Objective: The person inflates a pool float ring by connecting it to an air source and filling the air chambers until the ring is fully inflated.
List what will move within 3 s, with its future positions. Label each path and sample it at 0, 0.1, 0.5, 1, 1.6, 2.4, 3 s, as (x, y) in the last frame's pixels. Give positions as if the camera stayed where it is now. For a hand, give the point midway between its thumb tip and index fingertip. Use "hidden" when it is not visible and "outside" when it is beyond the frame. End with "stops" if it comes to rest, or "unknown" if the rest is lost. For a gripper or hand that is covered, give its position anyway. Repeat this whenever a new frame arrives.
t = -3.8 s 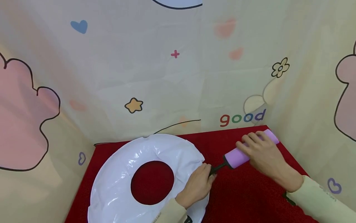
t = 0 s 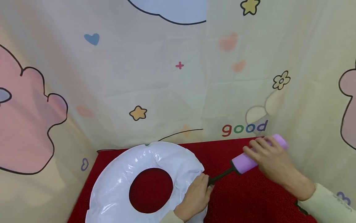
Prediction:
purple hand air pump: (251, 158) (257, 156) (242, 167) (250, 165) (257, 157) stops
white inflatable pool ring: (147, 188) (143, 186) (155, 188) (150, 188) (142, 186) stops
left hand: (211, 181) (209, 180) (221, 178) (216, 180) (208, 181) (210, 183) (211, 182)
right hand: (249, 151) (254, 148) (238, 162) (247, 155) (254, 148) (252, 152) unknown

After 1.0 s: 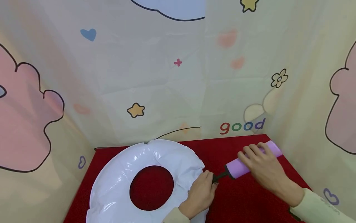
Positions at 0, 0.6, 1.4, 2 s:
purple hand air pump: (248, 162) (255, 155) stops
white inflatable pool ring: (148, 186) (140, 184) stops
left hand: (214, 178) (206, 178) (208, 180) (208, 180)
right hand: (245, 153) (252, 146) (250, 150) unknown

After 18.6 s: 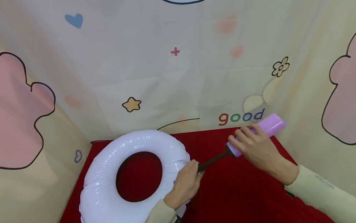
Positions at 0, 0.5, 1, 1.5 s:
purple hand air pump: hidden (242, 144) (239, 148) (233, 151)

